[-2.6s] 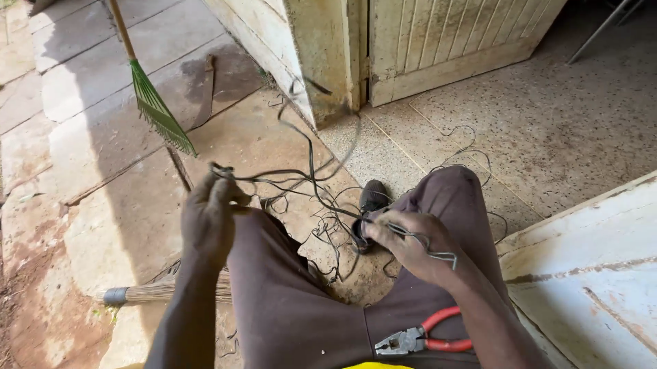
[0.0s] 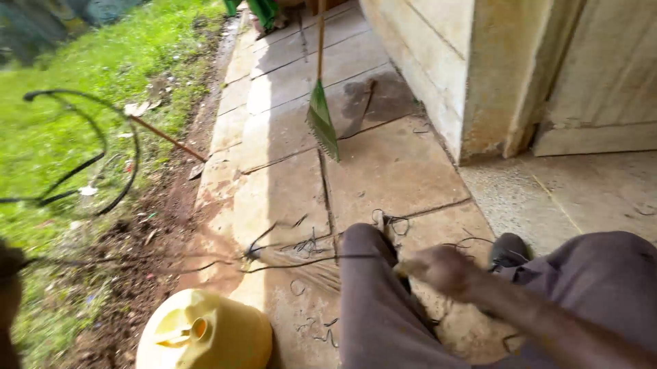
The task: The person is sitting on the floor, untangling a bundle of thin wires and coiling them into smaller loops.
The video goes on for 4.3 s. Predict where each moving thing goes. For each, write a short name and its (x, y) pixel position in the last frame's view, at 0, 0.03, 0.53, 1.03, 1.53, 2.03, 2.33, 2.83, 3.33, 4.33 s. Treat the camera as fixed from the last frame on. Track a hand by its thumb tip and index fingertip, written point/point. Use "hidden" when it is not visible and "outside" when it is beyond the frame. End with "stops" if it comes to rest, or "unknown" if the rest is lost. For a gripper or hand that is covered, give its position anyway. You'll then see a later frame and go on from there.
tangled bundle of thin black wire: (154, 241) (168, 233) (253, 246) (464, 223) (390, 242) (293, 263) (312, 265) (381, 247) (382, 248) (375, 240)
left hand: (12, 210)/(27, 207) (9, 211)/(27, 212) (124, 254)/(135, 264) (143, 252)/(157, 248) (316, 156)/(319, 172) (87, 219)/(103, 225) (170, 333)/(172, 340) (329, 266)/(324, 240) (380, 258)/(383, 252) (340, 246)/(338, 239)
right hand: (398, 273)/(422, 279) (425, 251)/(439, 255) (493, 197)/(501, 191) (496, 161)/(492, 179) (411, 173)/(394, 190) (379, 325)/(374, 286) (379, 315)/(374, 284) (404, 326)/(382, 276) (400, 308)/(378, 291) (393, 297)/(382, 290)

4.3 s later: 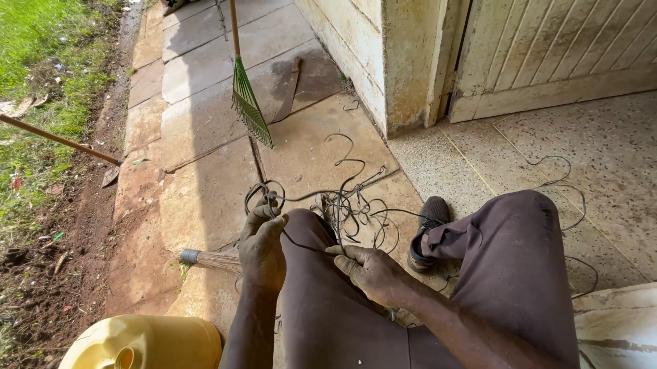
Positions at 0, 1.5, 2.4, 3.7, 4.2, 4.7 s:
tangled bundle of thin black wire: (313, 210) (316, 199) (345, 202) (348, 240) (335, 234) (329, 210)
left hand: (276, 222)/(272, 216) (248, 210)/(253, 230) (285, 222)/(296, 229) (313, 234)/(322, 244) (293, 212)/(298, 219) (280, 210)/(298, 213)
right hand: (337, 265)/(329, 259) (374, 224)/(367, 221) (382, 211)/(376, 222) (343, 282)/(335, 288) (330, 280)/(341, 303) (345, 249)/(345, 254)

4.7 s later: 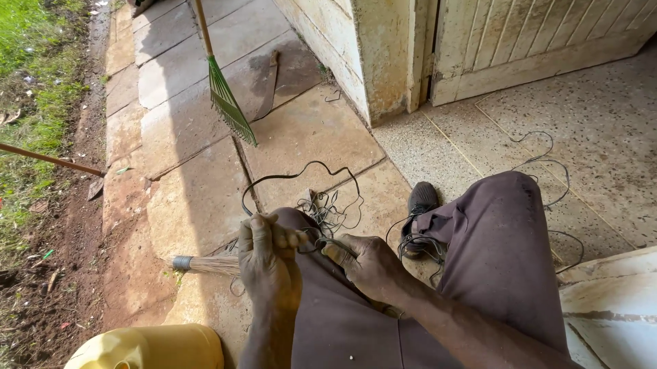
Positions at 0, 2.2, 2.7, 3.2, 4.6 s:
tangled bundle of thin black wire: (310, 217) hidden (341, 73) outside outside

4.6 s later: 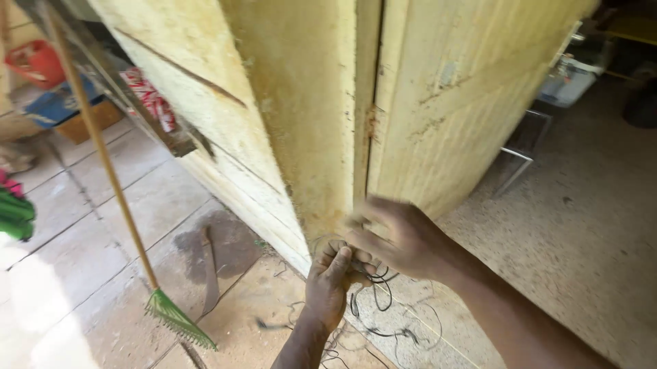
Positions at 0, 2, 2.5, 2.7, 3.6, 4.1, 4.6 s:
tangled bundle of thin black wire: (372, 292) (388, 285) (376, 297) (378, 293) (376, 312) (386, 319) (368, 309)
left hand: (345, 249)/(351, 252) (398, 354)/(394, 346) (419, 312)/(432, 322) (400, 317)/(410, 312) outside/(410, 364) (354, 294)/(373, 290) (330, 282)/(338, 279)
right hand: (349, 241)/(347, 233) (470, 239)/(448, 230) (421, 310)/(399, 300) (453, 275)/(422, 275) (391, 313)/(384, 324) outside (390, 367)/(378, 348)

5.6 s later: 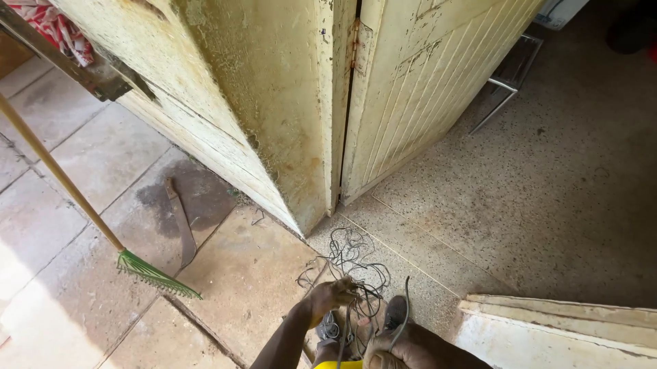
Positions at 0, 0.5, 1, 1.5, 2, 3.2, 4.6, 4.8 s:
tangled bundle of thin black wire: (354, 275) (358, 286) (358, 293) (377, 286) (367, 273) (350, 281) (361, 282) (358, 281)
left hand: (344, 278)/(353, 281) (374, 268)/(363, 257) (366, 255)/(372, 244) (370, 284)/(383, 273) (377, 286)/(378, 295) (376, 301)/(381, 304) (368, 302)/(384, 294) (365, 293)/(375, 296)

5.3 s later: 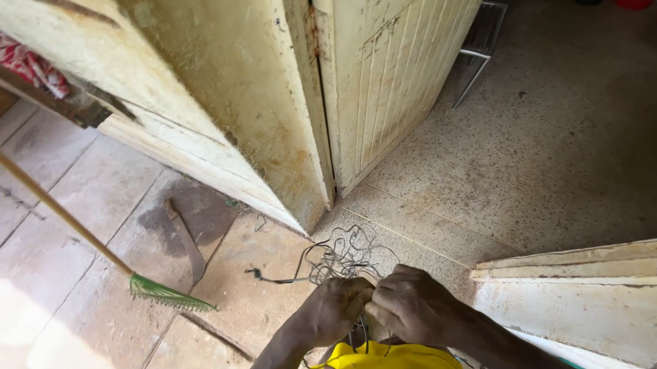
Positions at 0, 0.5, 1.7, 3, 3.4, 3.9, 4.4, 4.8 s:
tangled bundle of thin black wire: (344, 262) (360, 272) (364, 270) (375, 269) (371, 268) (375, 268) (378, 265) (385, 268)
left hand: (371, 297)/(369, 313) (377, 311)/(385, 325) (372, 295)/(374, 290) (376, 312)/(384, 290) (366, 301)/(372, 284) (353, 291)/(355, 280) (347, 290)/(345, 291) (361, 293)/(361, 294)
right hand: (371, 309)/(393, 316) (378, 301)/(396, 305) (374, 284)/(381, 288) (380, 287)/(362, 294) (375, 290)/(368, 304) (373, 289)/(359, 288) (360, 303)/(355, 302) (371, 305)/(376, 307)

